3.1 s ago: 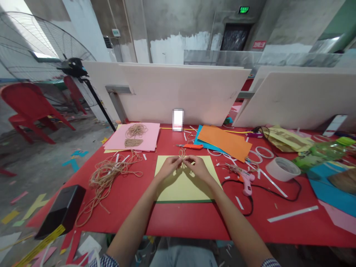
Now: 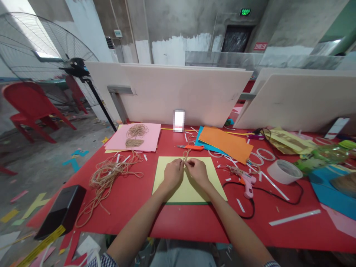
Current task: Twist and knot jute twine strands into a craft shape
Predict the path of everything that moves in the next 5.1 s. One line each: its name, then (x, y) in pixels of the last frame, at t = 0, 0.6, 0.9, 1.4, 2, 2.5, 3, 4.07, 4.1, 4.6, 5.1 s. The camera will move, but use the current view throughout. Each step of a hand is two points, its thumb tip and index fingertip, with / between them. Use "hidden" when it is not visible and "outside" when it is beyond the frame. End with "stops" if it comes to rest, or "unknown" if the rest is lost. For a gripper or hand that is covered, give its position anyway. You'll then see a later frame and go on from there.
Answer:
left hand: (182, 161)/(182, 168) (182, 161)/(183, 165) (186, 162)/(188, 163) (185, 165)/(186, 167) (186, 160)/(181, 170) (185, 159)/(179, 167) (187, 163)/(182, 168) (188, 164)/(182, 164) (188, 164)/(182, 163) (186, 167)/(187, 165) (188, 169)/(187, 169)

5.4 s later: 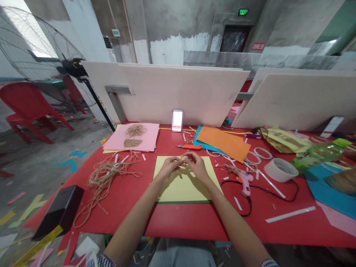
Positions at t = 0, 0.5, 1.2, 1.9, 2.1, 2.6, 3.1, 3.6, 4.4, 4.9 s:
left hand: (185, 160)/(182, 163) (184, 164)/(184, 162) (182, 172)/(185, 171) (187, 164)/(184, 160) (187, 163)/(185, 160) (188, 167)/(185, 167) (188, 161)/(182, 163) (187, 164)/(184, 164) (188, 167)/(187, 166) (188, 167)/(185, 168)
right hand: (185, 157)/(184, 156) (183, 161)/(180, 160) (181, 168)/(176, 167) (188, 157)/(188, 159) (186, 157)/(187, 159) (185, 161)/(183, 163) (186, 158)/(187, 160) (184, 160)/(181, 160) (183, 161)/(183, 161) (184, 161)/(183, 162)

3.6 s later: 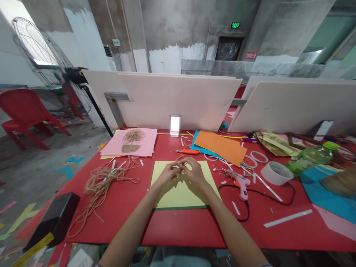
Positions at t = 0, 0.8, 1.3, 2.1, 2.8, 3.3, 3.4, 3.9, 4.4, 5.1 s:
left hand: (185, 169)/(182, 168) (185, 172)/(184, 171) (185, 172)/(183, 173) (179, 163)/(180, 167) (178, 162)/(178, 165) (178, 160)/(178, 165) (177, 159)/(177, 164) (178, 160)/(177, 164) stops

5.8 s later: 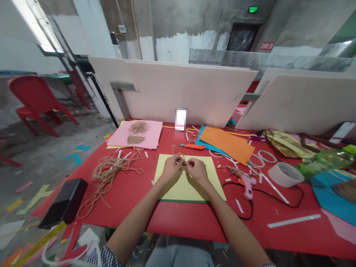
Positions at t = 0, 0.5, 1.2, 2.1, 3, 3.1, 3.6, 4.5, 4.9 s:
right hand: (186, 162)/(186, 168) (186, 161)/(188, 167) (184, 163)/(185, 167) (186, 162)/(184, 164) (184, 161)/(182, 161) (184, 161)/(182, 160) (185, 160)/(182, 161) (187, 160)/(185, 162) (188, 162)/(187, 165)

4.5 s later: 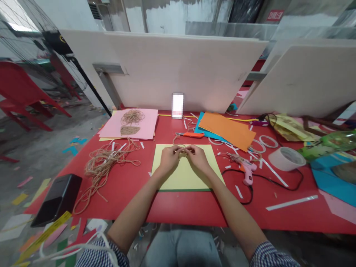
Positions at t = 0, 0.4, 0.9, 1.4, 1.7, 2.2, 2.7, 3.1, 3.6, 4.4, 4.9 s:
left hand: (181, 149)/(184, 151) (181, 150)/(183, 152) (180, 150)/(181, 155) (181, 149)/(183, 153) (180, 148)/(182, 154) (182, 148)/(182, 155) (187, 147)/(187, 155) (184, 147)/(184, 152) (180, 144)/(179, 152) (189, 150)/(186, 157) (189, 150)/(190, 156)
right hand: (185, 149)/(183, 151) (187, 151)/(185, 153) (192, 150)/(190, 152) (186, 149)/(185, 155) (184, 149)/(186, 152) (188, 147)/(190, 151) (188, 146)/(188, 151) (184, 150)/(183, 152) (180, 151)/(180, 154) (184, 145)/(183, 150) (187, 144)/(186, 145)

